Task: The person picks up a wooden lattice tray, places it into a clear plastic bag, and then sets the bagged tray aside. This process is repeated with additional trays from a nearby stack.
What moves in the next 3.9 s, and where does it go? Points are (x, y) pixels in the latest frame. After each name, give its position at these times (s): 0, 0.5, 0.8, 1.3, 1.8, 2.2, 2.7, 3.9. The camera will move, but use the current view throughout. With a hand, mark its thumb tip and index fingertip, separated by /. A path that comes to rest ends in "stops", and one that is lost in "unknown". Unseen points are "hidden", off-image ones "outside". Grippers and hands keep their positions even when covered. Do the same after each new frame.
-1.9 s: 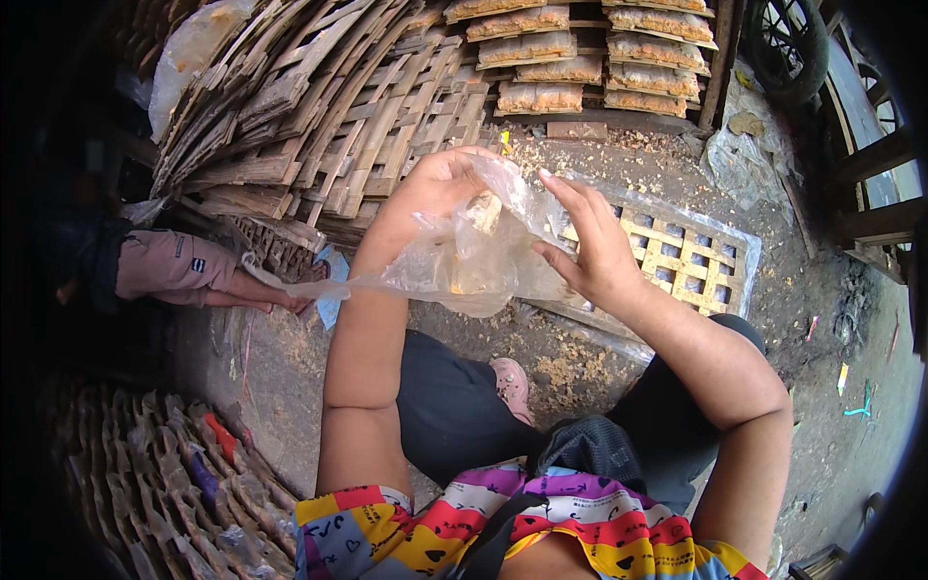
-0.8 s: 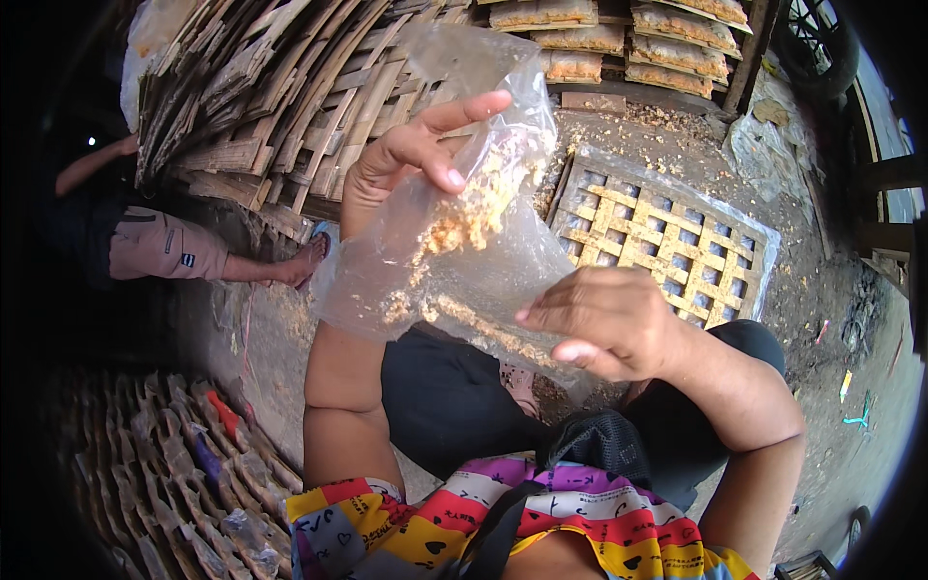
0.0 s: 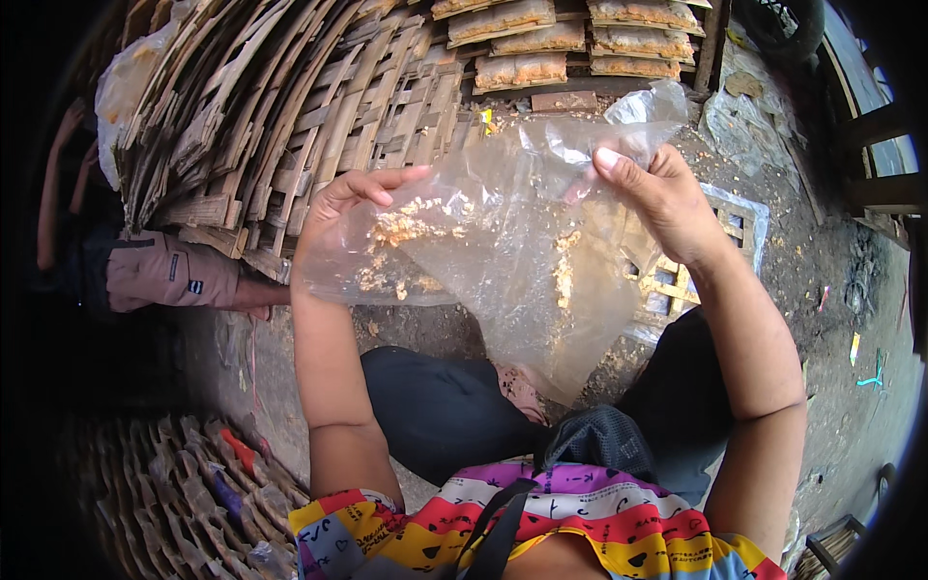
clear plastic sheet: (515, 246) (586, 283) (553, 222) (539, 226) (551, 223) (531, 226) (496, 215) (410, 225)
left hand: (374, 208)/(388, 200) (551, 215)/(538, 180) (515, 123)/(493, 121) (523, 118)/(478, 99) (528, 134)/(488, 126) (498, 122)/(465, 115) (434, 107)/(400, 94) (215, 124)/(200, 119)
right hand: (592, 163)/(577, 179) (569, 200)/(558, 202) (566, 234)/(559, 174) (600, 202)/(562, 152) (569, 290)/(560, 239) (529, 283)/(536, 236) (543, 281)/(563, 262) (540, 301)/(546, 273)

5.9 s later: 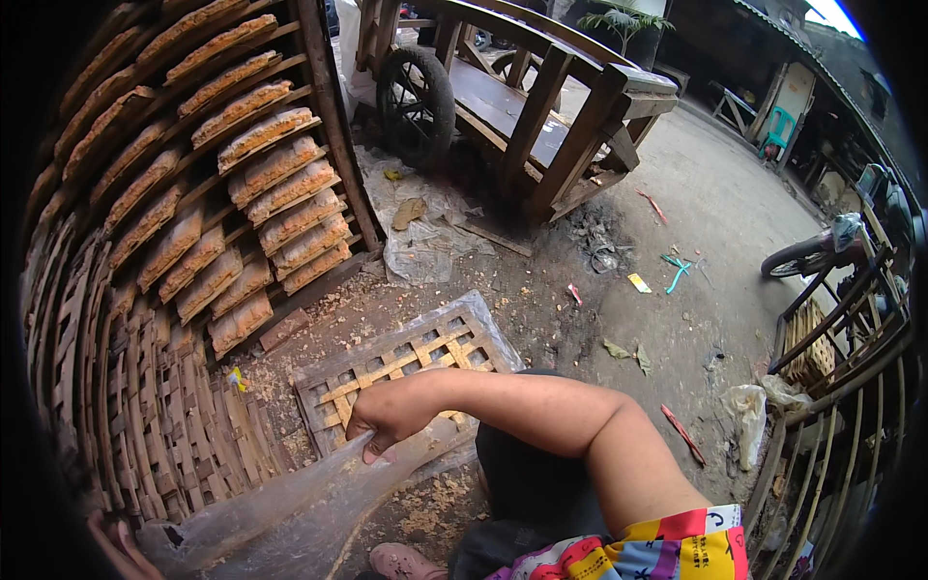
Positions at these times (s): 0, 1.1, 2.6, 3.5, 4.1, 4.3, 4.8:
clear plastic sheet: (276, 522) (351, 476) (258, 439) (248, 449) (296, 464) (288, 460) (281, 462)
left hand: (171, 538)/(140, 527) (334, 442)/(331, 433) (217, 406)/(220, 393) (157, 413)/(97, 376) (304, 437)/(290, 418) (281, 409)/(270, 408) (255, 406)/(245, 407)
right hand: (372, 464)/(374, 452) (367, 414)/(339, 410) (323, 443)/(317, 406) (357, 439)/(342, 428) (320, 441)/(295, 411) (284, 414)/(273, 391) (264, 433)/(281, 418)

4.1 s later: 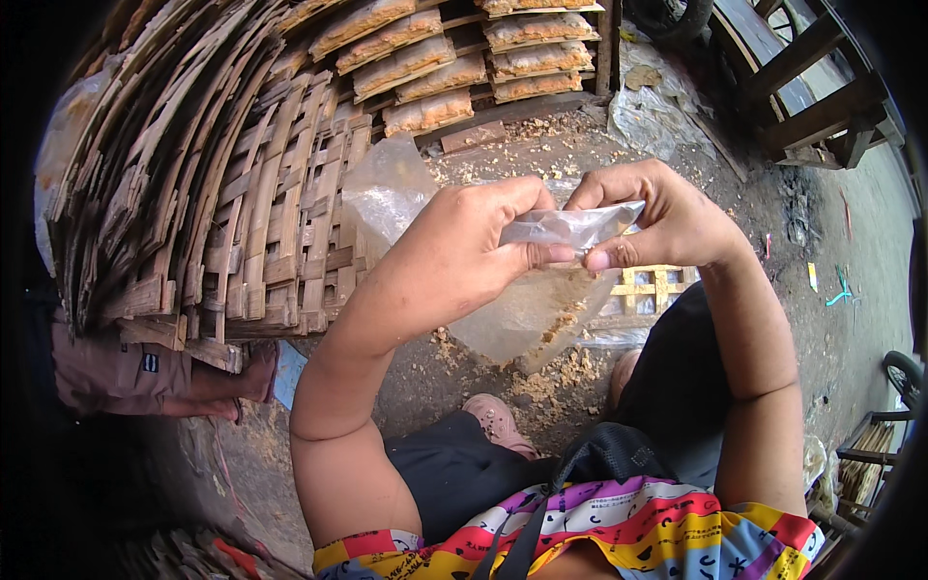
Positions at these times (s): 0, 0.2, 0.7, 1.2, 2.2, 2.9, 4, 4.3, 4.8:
clear plastic sheet: (529, 290) (527, 281) (521, 282) (472, 237) (330, 279) (336, 361) (331, 381) (340, 371) (346, 365)
left hand: (560, 259)/(546, 227) (548, 210)/(530, 204) (529, 192)/(504, 189) (444, 151)/(423, 163) (90, 237)/(96, 199) (57, 377)/(56, 344) (70, 394)/(68, 341) (89, 371)/(101, 301) (86, 356)/(75, 309)
right hand: (590, 273)/(562, 220) (570, 218)/(546, 184) (535, 235)/(531, 223) (515, 318)/(527, 294) (570, 340)/(564, 314) (566, 363)/(553, 349) (559, 365)/(551, 347) (484, 367)/(480, 347) (510, 358)/(496, 346)

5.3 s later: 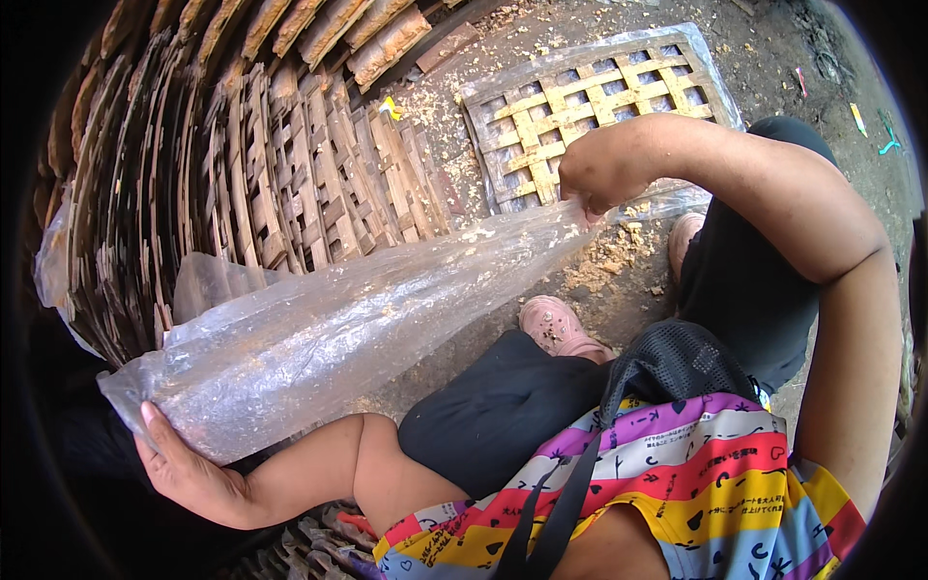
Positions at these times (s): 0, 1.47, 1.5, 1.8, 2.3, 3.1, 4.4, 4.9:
clear plastic sheet: (341, 326) (544, 256) (545, 252) (536, 255) (541, 245) (541, 256) (518, 250) (503, 248)
left hand: (142, 409)/(147, 394) (494, 245)/(510, 241) (488, 246)/(505, 241) (463, 280)/(477, 255) (521, 215)/(541, 199) (525, 245)/(537, 237) (475, 211)/(486, 223) (424, 204)/(441, 220)
right hand: (595, 223)/(585, 222) (582, 209)/(570, 196) (593, 201)/(581, 190) (599, 200)/(588, 188) (568, 202)/(546, 182) (549, 208)/(527, 203) (560, 264)/(550, 242) (529, 242)/(542, 204)

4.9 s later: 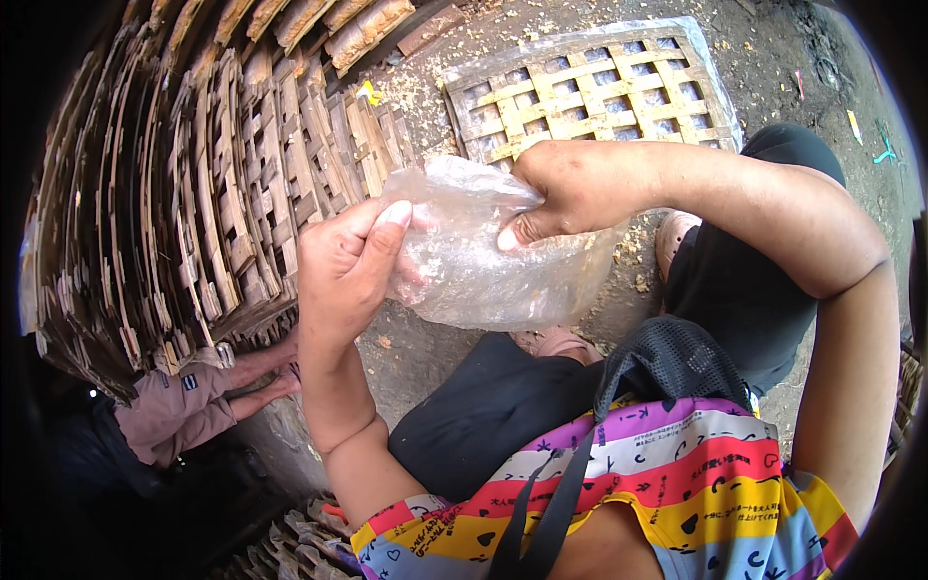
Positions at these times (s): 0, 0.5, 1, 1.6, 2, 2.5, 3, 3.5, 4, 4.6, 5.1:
clear plastic sheet: (486, 254) (478, 254) (456, 252) (423, 263) (390, 261) (454, 281) (459, 235) (417, 184) (363, 173) (344, 177) (331, 223)
left hand: (400, 208)/(419, 224) (368, 223)/(389, 235) (321, 232)/(342, 243) (298, 245)/(325, 250) (226, 284)/(253, 288) (375, 252)/(323, 181) (390, 281)/(383, 224) (362, 151)/(363, 142) (296, 158)/(298, 164) (200, 172)/(205, 156) (106, 320)/(124, 294)
right hand: (514, 246)/(529, 203) (531, 246)/(537, 210) (569, 253)/(577, 216) (497, 258)/(495, 222) (550, 216)/(541, 200) (505, 237)/(492, 209) (482, 177)/(442, 149) (328, 13)/(342, 36) (401, 226)/(412, 195) (479, 215)/(478, 190) (606, 139)/(604, 120)

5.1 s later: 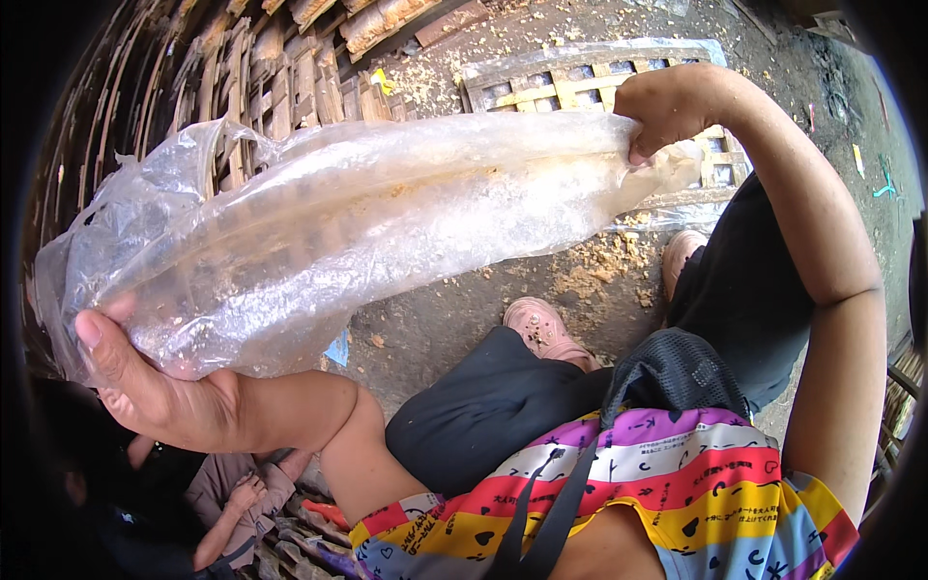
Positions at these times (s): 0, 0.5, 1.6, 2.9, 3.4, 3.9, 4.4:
clear plastic sheet: (362, 225) (408, 176) (592, 111) (587, 116) (576, 106) stops
left hand: (87, 328)/(108, 296) (147, 225)/(178, 207) (487, 186)/(497, 181) (222, 345)/(225, 357) unknown
right hand: (639, 158)/(635, 138) (681, 70)/(684, 58) (758, 151)/(751, 139) (744, 71)/(729, 51) (612, 174)/(595, 171) (582, 157)/(562, 151) (580, 152)/(561, 143)

